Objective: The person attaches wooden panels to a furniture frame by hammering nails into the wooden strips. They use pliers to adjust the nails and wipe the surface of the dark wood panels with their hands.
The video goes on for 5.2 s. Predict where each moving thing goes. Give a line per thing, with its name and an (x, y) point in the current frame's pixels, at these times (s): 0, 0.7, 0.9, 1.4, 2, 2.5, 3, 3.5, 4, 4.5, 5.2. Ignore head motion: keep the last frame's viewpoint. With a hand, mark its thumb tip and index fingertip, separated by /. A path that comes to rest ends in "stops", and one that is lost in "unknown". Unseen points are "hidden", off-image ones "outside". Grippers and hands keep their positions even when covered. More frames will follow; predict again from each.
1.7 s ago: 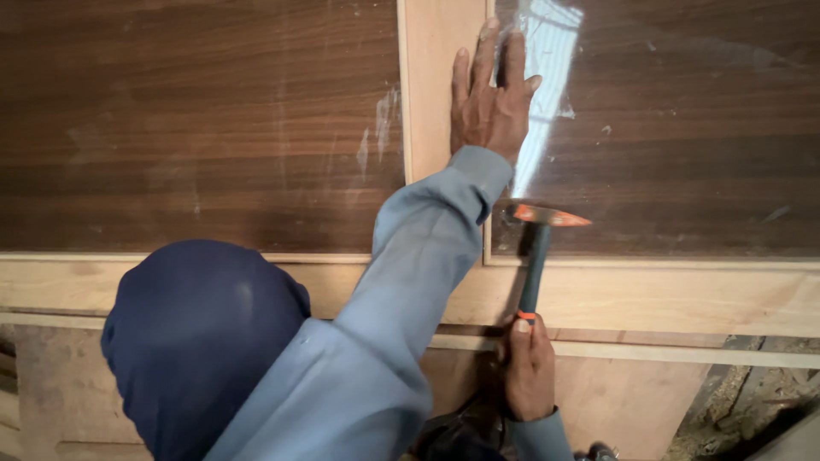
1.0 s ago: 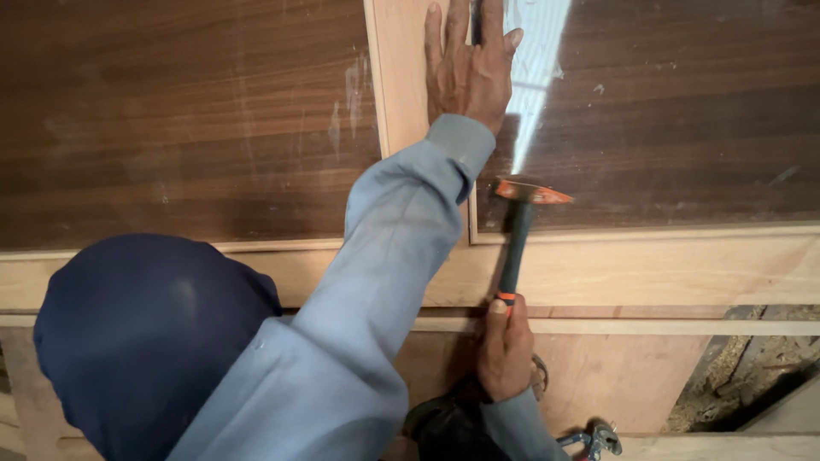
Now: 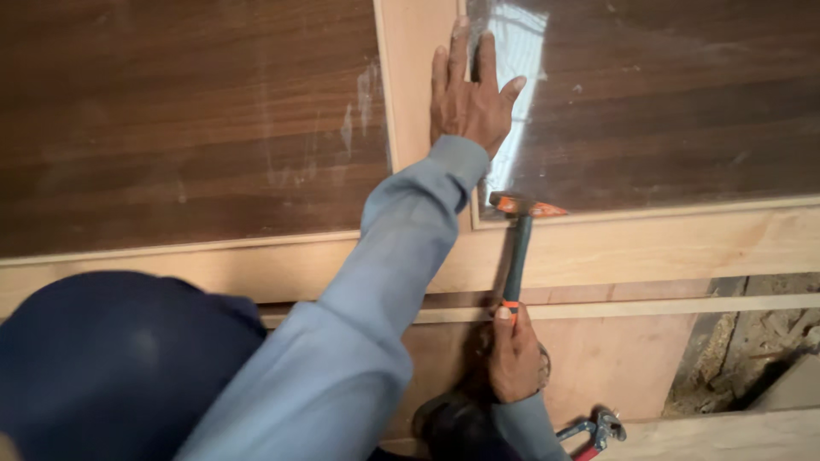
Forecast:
orange and black hammer: (518, 260) (504, 246) (532, 246) (499, 247) (561, 251) (501, 243) (511, 248) (566, 254) (492, 247) (503, 246) (500, 240)
right hand: (503, 311)/(491, 318) (496, 293)/(486, 301) (502, 296)/(489, 301) (491, 293)/(481, 300) (521, 295)/(503, 295) (495, 292)/(480, 301) (500, 291)/(483, 296) (520, 300)/(504, 300) (495, 292)/(484, 298) stops

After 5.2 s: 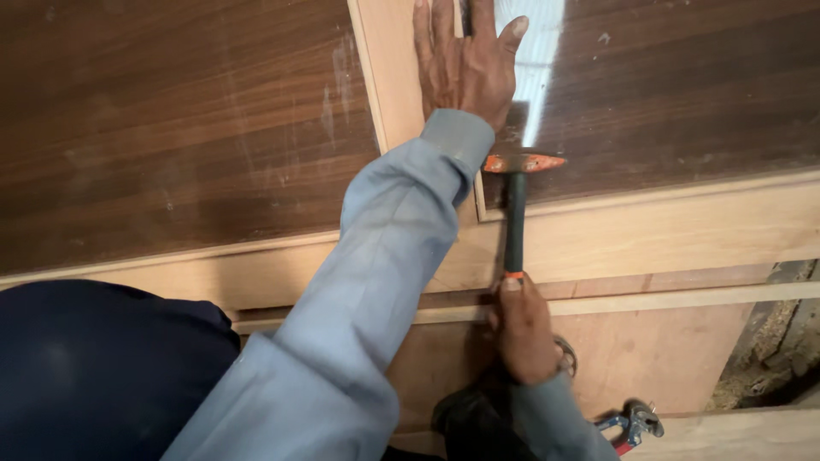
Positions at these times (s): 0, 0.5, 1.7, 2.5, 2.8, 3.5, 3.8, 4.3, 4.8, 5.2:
orange and black hammer: (515, 224) (531, 217) (591, 229) (522, 229) (559, 242) (579, 281) (587, 264) (554, 236) (492, 255) (497, 253)
left hand: (523, 22)/outside (517, 23)/outside (523, 24)/outside (525, 27)/outside (527, 15)/outside (530, 97)/(506, 26) (506, 156)/(511, 110) (451, 221)/(477, 206) outside outside
right hand: (512, 284)/(500, 292) (535, 278)/(516, 289) (570, 280)/(539, 289) (534, 281)/(511, 299) (554, 292)/(530, 312) (563, 326)/(572, 311) (573, 311)/(577, 304) (555, 294)/(561, 273) (510, 299)/(516, 287) (608, 217)/(617, 219)

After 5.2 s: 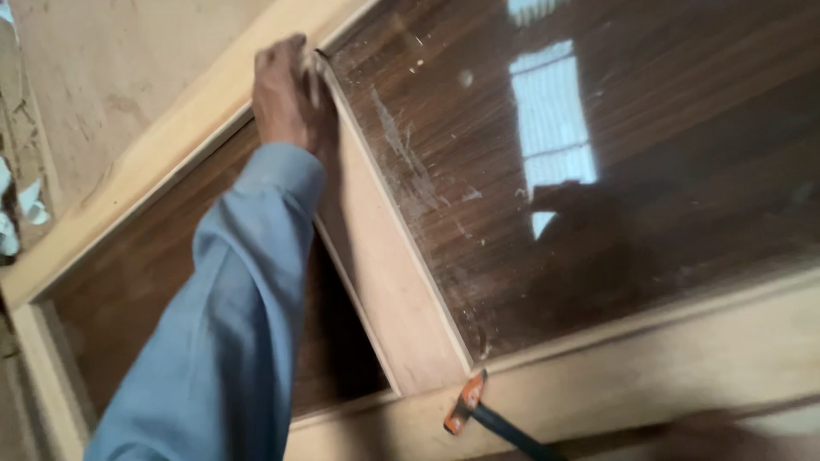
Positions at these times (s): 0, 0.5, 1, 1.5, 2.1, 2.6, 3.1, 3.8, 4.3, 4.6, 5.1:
orange and black hammer: (502, 429) (456, 418) (456, 418) (456, 418) hidden hidden hidden hidden hidden hidden hidden
left hand: (315, 81)/(304, 47) (334, 56)/(330, 51) (340, 83)/(341, 62) (331, 85)/(313, 59) (391, 112)/(330, 78) (397, 116)/(330, 76) (395, 107)/(328, 68) (397, 106)/(331, 69) (390, 107)/(324, 68) (389, 109)/(324, 71) (394, 108)/(332, 69)
right hand: (621, 376)/(635, 377) (662, 318)/(675, 323) (677, 314)/(688, 320) (711, 275)/(728, 282) (777, 236)/(799, 221) outside outside outside outside outside outside

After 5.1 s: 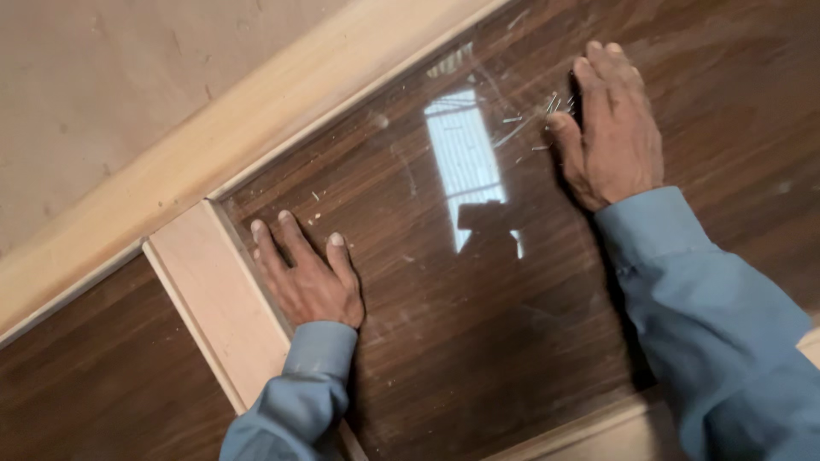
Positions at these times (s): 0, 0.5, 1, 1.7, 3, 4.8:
pile of small nails: (555, 109) (560, 129) (564, 145) stops
left hand: (335, 238)/(282, 214) (337, 237)/(285, 212) (336, 234)/(285, 209) (332, 231)/(279, 208) (332, 225)/(286, 204) (348, 264)/(282, 247)
right hand: (557, 116)/(583, 65) (475, 124)/(485, 112) (455, 156)/(454, 118) (506, 131)/(507, 113) (532, 185)/(517, 164) (605, 252)/(599, 243)

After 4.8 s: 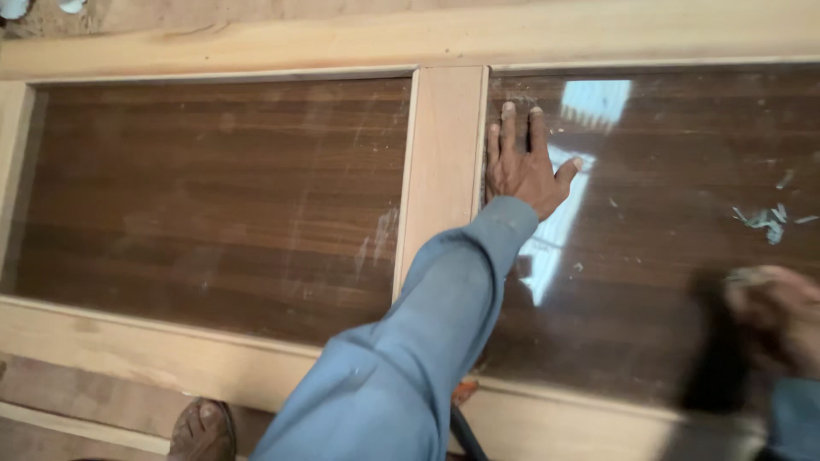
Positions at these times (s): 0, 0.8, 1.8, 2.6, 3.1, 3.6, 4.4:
orange and black hammer: (464, 429) (464, 429) (464, 429) (464, 429) (541, 423) (502, 413) (446, 369)
small bunch of a few nails: (743, 278) (667, 281) stops
single small nail: hidden hidden (477, 434) (336, 346) (356, 350) hidden hidden
left hand: (576, 163)/(532, 112) (428, 258)/(426, 232) (322, 433)/(341, 408) (329, 338)/(337, 333) (353, 353)/(354, 352) (361, 355)/(361, 353) (366, 351)/(368, 350)
right hand: (777, 307)/(774, 297) (670, 283)/(678, 283) (505, 436)/(503, 415) (511, 432)/(538, 409) (564, 458)/(591, 457) outside/(564, 459) (511, 413)/(520, 385)

